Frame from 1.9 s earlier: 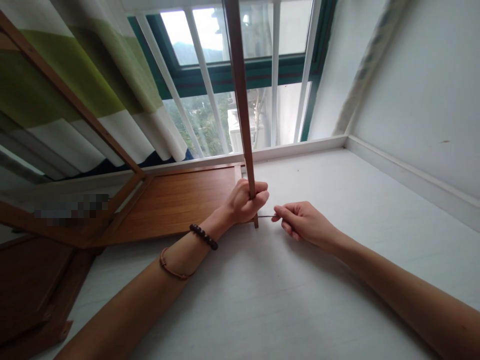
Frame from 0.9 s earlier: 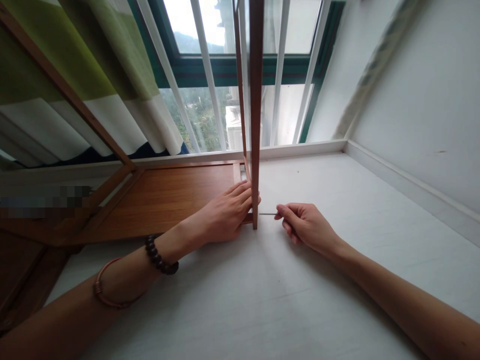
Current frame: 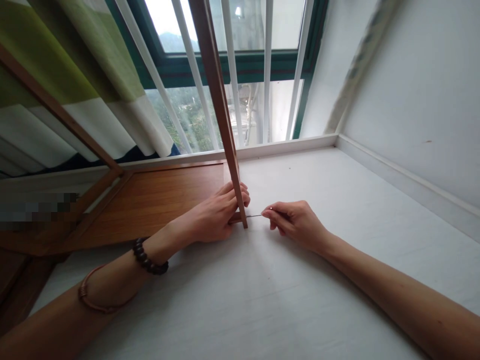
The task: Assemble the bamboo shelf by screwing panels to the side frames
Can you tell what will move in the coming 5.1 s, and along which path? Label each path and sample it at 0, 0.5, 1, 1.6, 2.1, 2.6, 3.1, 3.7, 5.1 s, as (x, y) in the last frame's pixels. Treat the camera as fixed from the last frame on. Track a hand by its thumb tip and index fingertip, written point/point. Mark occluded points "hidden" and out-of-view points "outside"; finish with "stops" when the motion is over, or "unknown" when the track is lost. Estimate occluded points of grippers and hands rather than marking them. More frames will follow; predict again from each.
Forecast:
bamboo side frame: (221, 105) (231, 109) (226, 109) (230, 109) (224, 109) (221, 105) (222, 103) (227, 101) (191, 49)
left hand: (235, 216)/(250, 213) (235, 220)/(251, 216) (236, 219)/(250, 215) (234, 217)/(249, 212) (233, 218)/(248, 213) (233, 217)/(248, 213) (231, 217)/(247, 213) (230, 218)/(247, 212) (226, 223)/(245, 218)
right hand: (265, 213)/(265, 223) (260, 208)/(262, 224) (266, 223)/(259, 217) (261, 220)/(262, 227) (265, 215)/(272, 218) (267, 214)/(267, 218) (273, 227)/(261, 218) (260, 202)/(262, 219) (258, 223)/(259, 227)

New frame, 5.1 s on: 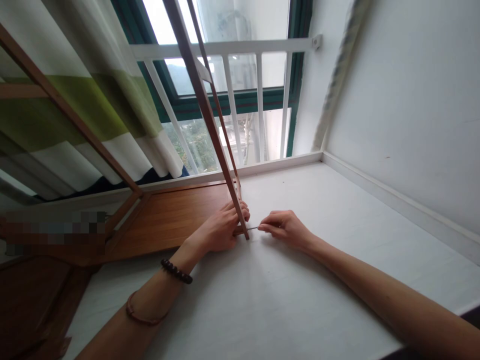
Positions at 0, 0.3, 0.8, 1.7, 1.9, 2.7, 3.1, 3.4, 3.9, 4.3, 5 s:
metal hex key: (255, 228) (260, 223) (263, 222) (260, 224) (259, 222) (262, 221) (262, 221) (262, 222) stops
bamboo side frame: (209, 110) (232, 118) (221, 122) (222, 119) (218, 119) (214, 121) (216, 124) (215, 125) (228, 125) (232, 124) (232, 125)
left hand: (234, 230)/(249, 225) (239, 227)/(253, 221) (242, 223)/(255, 218) (241, 227)/(253, 221) (241, 226)/(254, 221) (242, 225)/(253, 221) (242, 226)/(251, 222) (242, 226)/(251, 222) (238, 225)/(250, 220) (240, 226)/(251, 222) (243, 227)/(252, 223)
right hand: (259, 228)/(260, 231) (264, 224)/(265, 227) (272, 224)/(267, 223) (272, 234)/(263, 225) (271, 229)/(263, 223) (268, 213)/(267, 216) (266, 212)/(269, 214) (272, 224)/(268, 217) (266, 222)/(271, 235) (266, 222)/(271, 233) (270, 232)/(264, 228)

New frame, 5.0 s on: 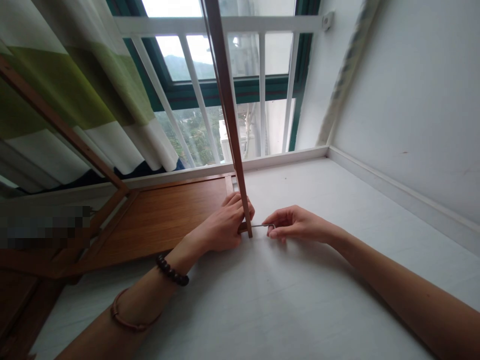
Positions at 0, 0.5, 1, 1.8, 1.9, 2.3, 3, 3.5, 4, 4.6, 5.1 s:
bamboo side frame: (229, 110) (228, 111) (225, 111) (211, 111) (214, 112) (215, 113) (219, 113) stops
right hand: (271, 236)/(263, 230) (266, 214)/(264, 234) (268, 231)/(263, 228) (265, 230)/(266, 234) (261, 224)/(264, 234) (273, 240)/(260, 231) (266, 218)/(269, 238) (263, 224)/(265, 225) (268, 233)/(262, 232) (262, 222)/(265, 227) (271, 232)/(267, 233)

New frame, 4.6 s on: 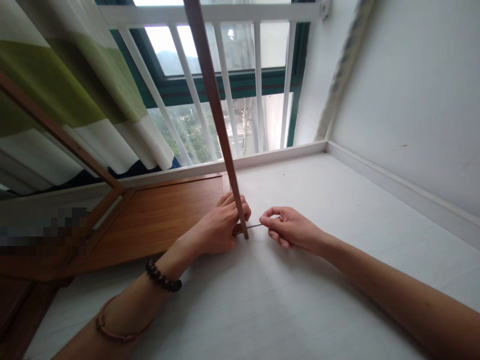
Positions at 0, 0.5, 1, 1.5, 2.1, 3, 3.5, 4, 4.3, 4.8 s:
bamboo side frame: (217, 110) (213, 109) (216, 108) (213, 108) (215, 108) (215, 109) (214, 109) (221, 102) (223, 90) (219, 93)
right hand: (259, 219)/(263, 225) (269, 230)/(265, 231) (262, 223)/(262, 226) (266, 229)/(260, 229) (270, 230)/(259, 223) (267, 232)/(258, 231) (262, 230)/(259, 234) (267, 228)/(257, 222) (267, 225)/(257, 216) (269, 229)/(259, 224)

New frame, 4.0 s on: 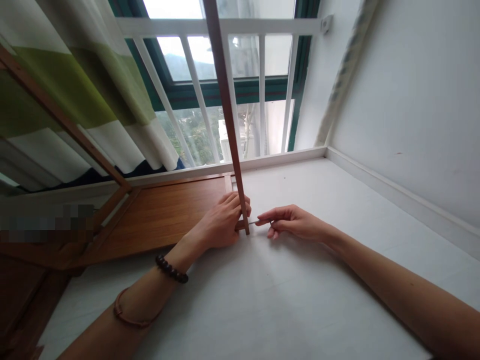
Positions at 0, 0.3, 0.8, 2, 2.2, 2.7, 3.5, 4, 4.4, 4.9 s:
bamboo side frame: (227, 110) (229, 100) (226, 102) (226, 108) (227, 108) (216, 110) stops
right hand: (268, 227)/(258, 222) (268, 225)/(258, 217) (270, 229)/(260, 225) (262, 216)/(266, 231) (264, 223)/(260, 223) (260, 217)/(262, 222) (267, 222)/(262, 214) (268, 222)/(262, 216) (260, 224)/(265, 235) (267, 225)/(263, 226)

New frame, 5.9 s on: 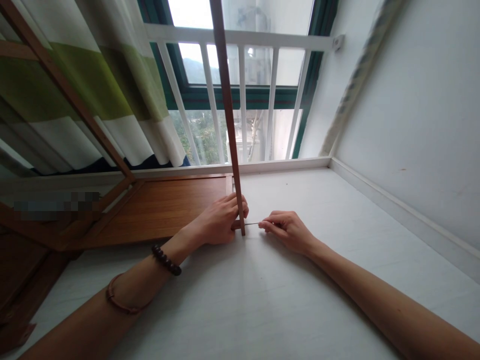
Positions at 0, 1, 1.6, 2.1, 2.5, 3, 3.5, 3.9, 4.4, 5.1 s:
bamboo side frame: (228, 110) (233, 111) (233, 110) (235, 111) (228, 111) (232, 112) (232, 112) (236, 113) (212, 107) (183, 102)
left hand: (233, 224)/(245, 220) (234, 225)/(245, 220) (234, 225)/(244, 220) (233, 225)/(244, 221) (232, 225)/(244, 220) (233, 224)/(244, 221) (232, 225)/(243, 220) (232, 224)/(243, 220) (224, 229)/(248, 214) (230, 227)/(235, 219)
right hand: (262, 223)/(260, 230) (265, 230)/(256, 225) (266, 232)/(258, 224) (259, 219)/(258, 232) (266, 227)/(259, 220) (259, 222)/(263, 237) (266, 231)/(258, 225) (259, 213)/(260, 228) (261, 227)/(255, 227) (259, 225)/(255, 227)

